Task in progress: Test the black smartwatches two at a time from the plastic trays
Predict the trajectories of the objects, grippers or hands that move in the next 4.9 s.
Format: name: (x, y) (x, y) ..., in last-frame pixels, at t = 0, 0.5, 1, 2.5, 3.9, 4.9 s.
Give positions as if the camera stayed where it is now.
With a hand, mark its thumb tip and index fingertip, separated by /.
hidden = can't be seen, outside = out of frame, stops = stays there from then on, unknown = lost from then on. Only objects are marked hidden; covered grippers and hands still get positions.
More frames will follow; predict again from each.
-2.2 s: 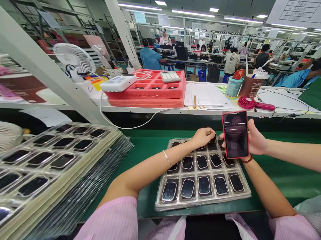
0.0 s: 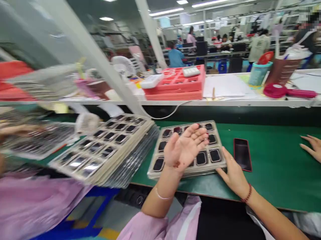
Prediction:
short stack of plastic watch trays: (187, 150) (181, 140) stops
left hand: (182, 126)/(203, 125) (202, 160)/(214, 151) (193, 148)/(203, 142) (176, 138)/(182, 135) (180, 138)/(181, 137) (182, 139)/(185, 138)
right hand: (222, 170)/(227, 151) (257, 153)/(250, 152) (255, 160)/(250, 162) (269, 185)/(265, 173) (277, 196)/(269, 191) (278, 197)/(273, 195)

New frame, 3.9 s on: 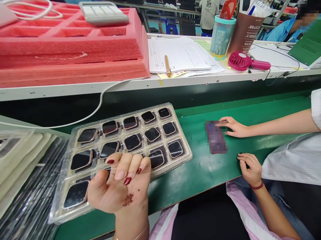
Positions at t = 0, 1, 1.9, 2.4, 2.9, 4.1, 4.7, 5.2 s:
left hand: (99, 174)/(108, 165) (104, 176)/(116, 165) (215, 238)/(218, 224) outside/(207, 229) (184, 187)/(194, 188) stops
right hand: (242, 161)/(237, 160) (243, 161)/(239, 161) (250, 165)/(241, 161) (252, 167)/(242, 163) (252, 167)/(242, 163) (247, 173)/(241, 163) stops

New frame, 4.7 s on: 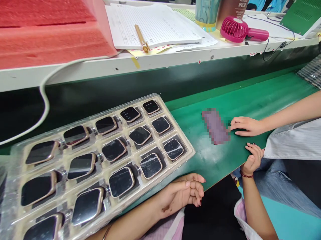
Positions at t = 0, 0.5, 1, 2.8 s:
left hand: (192, 183)/(204, 183) (193, 185)/(204, 184) (196, 191)/(208, 188) (202, 203)/(211, 196)
right hand: (253, 157)/(245, 147) (255, 158)/(245, 148) (251, 156)/(244, 151) outside

